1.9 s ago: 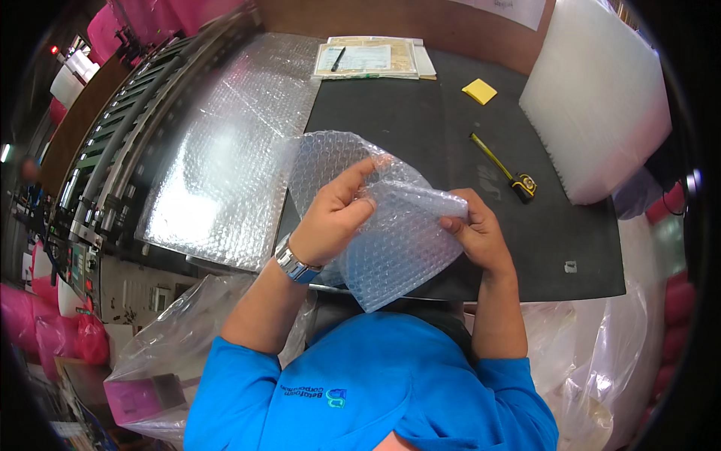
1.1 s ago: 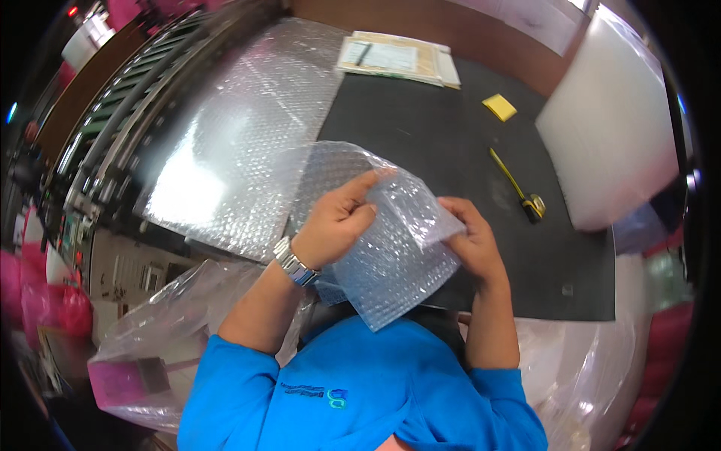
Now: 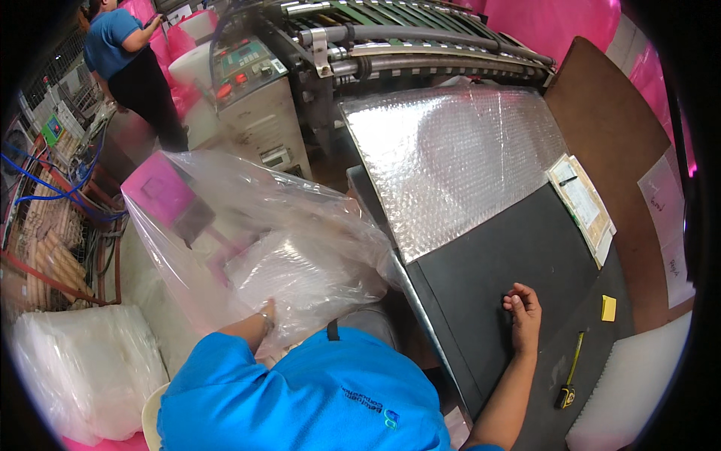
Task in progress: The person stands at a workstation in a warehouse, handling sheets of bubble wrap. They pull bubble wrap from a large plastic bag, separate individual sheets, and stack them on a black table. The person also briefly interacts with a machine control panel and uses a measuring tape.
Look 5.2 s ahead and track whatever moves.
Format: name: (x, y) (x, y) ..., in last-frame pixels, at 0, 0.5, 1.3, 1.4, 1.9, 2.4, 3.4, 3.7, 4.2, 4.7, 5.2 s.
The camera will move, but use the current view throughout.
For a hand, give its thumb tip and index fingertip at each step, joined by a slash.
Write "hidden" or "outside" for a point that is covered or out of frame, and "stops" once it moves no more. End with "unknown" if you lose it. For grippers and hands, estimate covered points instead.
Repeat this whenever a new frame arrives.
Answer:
large clear plastic bag: (259, 242) (259, 242) (236, 237) (242, 238) (232, 227) (251, 238) (263, 238) stops
left hand: (281, 300)/(280, 302) (321, 314)/(315, 311) (335, 307)/(340, 310) (333, 302)/(340, 304) (351, 334)/(364, 317) (385, 338)/(385, 331) (392, 319)/(388, 316) stops

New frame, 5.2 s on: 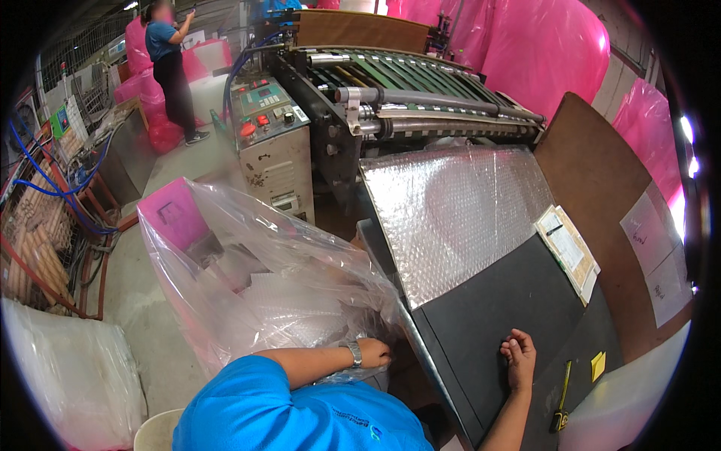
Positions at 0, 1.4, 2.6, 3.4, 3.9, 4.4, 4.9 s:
left hand: (390, 361)/(385, 358) (255, 111)/(244, 116) (263, 113)/(247, 132) (265, 117)/(247, 128) stops

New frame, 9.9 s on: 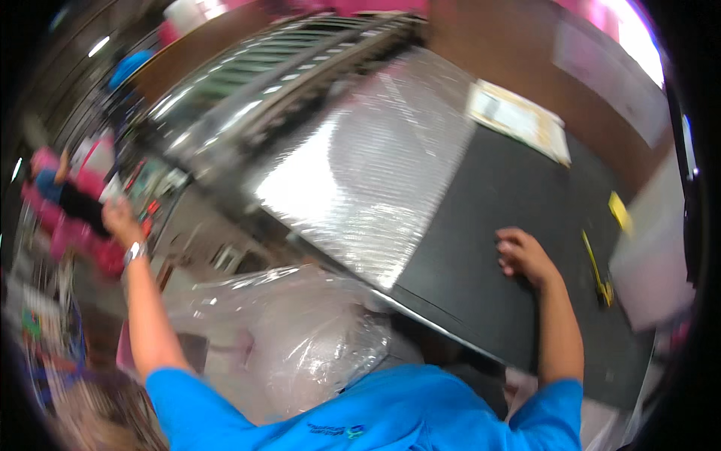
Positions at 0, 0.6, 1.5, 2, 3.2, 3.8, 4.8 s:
left hand: (123, 204)/(116, 199) (636, 397)/(624, 416) (609, 328)/(622, 367) (612, 321)/(601, 346) (622, 315)/(609, 349) (604, 343)/(603, 356) (124, 221)/(125, 226)
right hand: (503, 244)/(498, 236) (493, 239)/(483, 228) (498, 238)/(487, 229) (498, 238)/(488, 229) (497, 239)/(486, 229) (495, 238)/(485, 227) (512, 229)/(510, 218)

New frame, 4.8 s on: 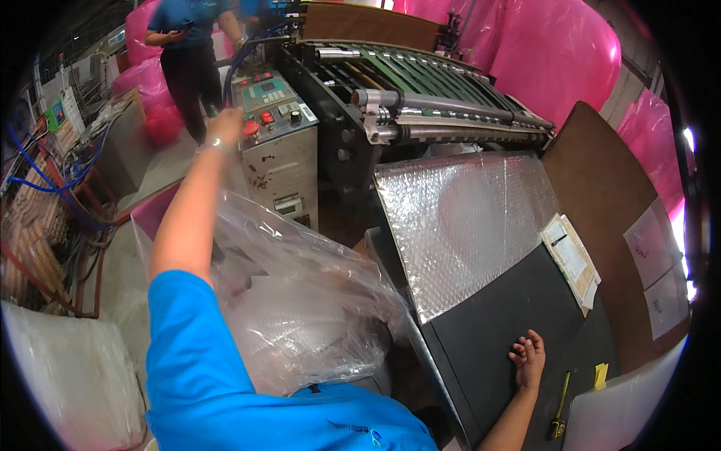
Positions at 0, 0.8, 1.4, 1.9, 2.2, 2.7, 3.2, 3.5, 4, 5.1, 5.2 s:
left hand: (242, 108)/(236, 112) (273, 103)/(257, 121) (272, 96)/(258, 122) (268, 103)/(246, 122) (270, 107)/(246, 127) (266, 107)/(247, 119) (265, 107)/(242, 117) (262, 107)/(239, 122) (219, 92)/(215, 94) (520, 355)/(522, 347) (521, 357)/(524, 349)
right hand: (528, 339)/(530, 332) (531, 344)/(532, 339) (529, 345)/(531, 339) (529, 345)/(530, 340) (528, 345)/(529, 340) (529, 345)/(531, 340) (529, 346)/(530, 340) (529, 344)/(530, 338) (520, 333)/(519, 327) (549, 412)/(561, 409) (553, 416)/(564, 416)

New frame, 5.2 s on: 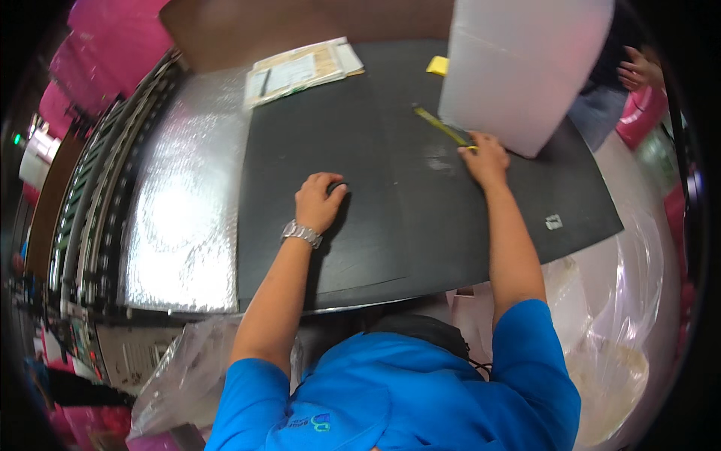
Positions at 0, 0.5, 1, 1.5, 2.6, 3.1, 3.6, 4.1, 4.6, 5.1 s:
large clear plastic bag: (191, 378) (191, 378) (191, 378) (191, 378) (226, 401) (232, 404) (244, 403) (249, 413) (245, 401) (256, 403)
yellow and black tape measure: (477, 148) (479, 146) (477, 146) (499, 142) (494, 149) (447, 183) stops
left hand: (342, 188)/(338, 179) (320, 193)/(319, 184) (311, 197)/(312, 187) (331, 361)/(319, 350) (211, 415)/(208, 407) (221, 418)/(220, 415) (208, 420)/(206, 417) (188, 441)/(191, 443) (197, 390)/(196, 397) (293, 409)/(291, 413)
right hand: (462, 150)/(472, 134) (459, 140)/(470, 124) (462, 132)/(471, 121) (501, 122)/(509, 114) (497, 131)/(506, 120) (457, 164)/(462, 131) (437, 185)/(431, 162) (424, 187)/(419, 165) stops

